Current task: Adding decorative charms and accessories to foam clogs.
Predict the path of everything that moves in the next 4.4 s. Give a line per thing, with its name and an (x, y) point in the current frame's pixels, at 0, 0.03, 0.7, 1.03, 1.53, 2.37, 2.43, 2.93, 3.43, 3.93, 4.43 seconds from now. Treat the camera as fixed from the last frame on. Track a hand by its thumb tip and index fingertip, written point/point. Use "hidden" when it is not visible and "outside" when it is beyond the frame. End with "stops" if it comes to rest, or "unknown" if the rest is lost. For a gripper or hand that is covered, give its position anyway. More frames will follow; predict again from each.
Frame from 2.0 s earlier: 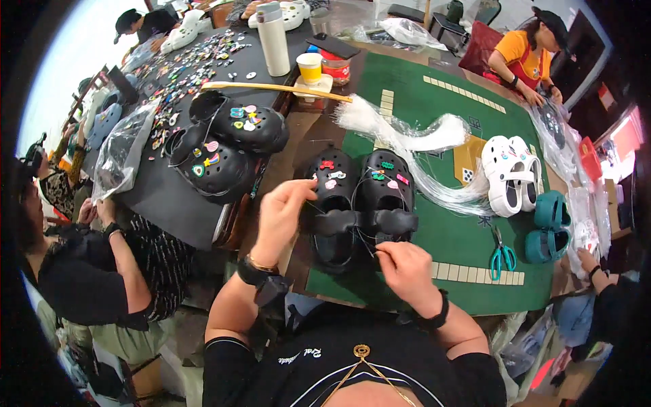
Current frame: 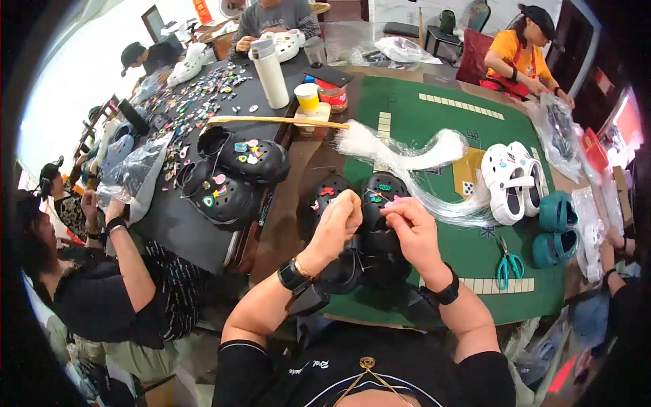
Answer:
thin clear plastic tie string: (359, 249) (359, 249) (371, 211) (370, 212) (374, 215) (373, 216) (373, 216) (374, 219) (348, 223) (348, 223) hidden
left hand: (353, 200)/(356, 214) (353, 200)/(355, 214) (361, 209)/(371, 206) (363, 214)/(372, 207) (370, 215)/(371, 211) (370, 214)/(366, 211) (370, 216)/(366, 213) (372, 221)/(368, 220) (304, 189)/(300, 183) (206, 165)/(214, 138) (213, 167)/(222, 158)
right hand: (390, 215)/(386, 209) (390, 215)/(386, 208) (380, 217)/(380, 210) (378, 217)/(378, 212) (383, 217)/(384, 216) (381, 218)/(382, 215) (380, 218)/(381, 215) (381, 224)/(382, 222) (414, 222)/(416, 212) (382, 271)/(397, 263) (371, 242)/(384, 213)

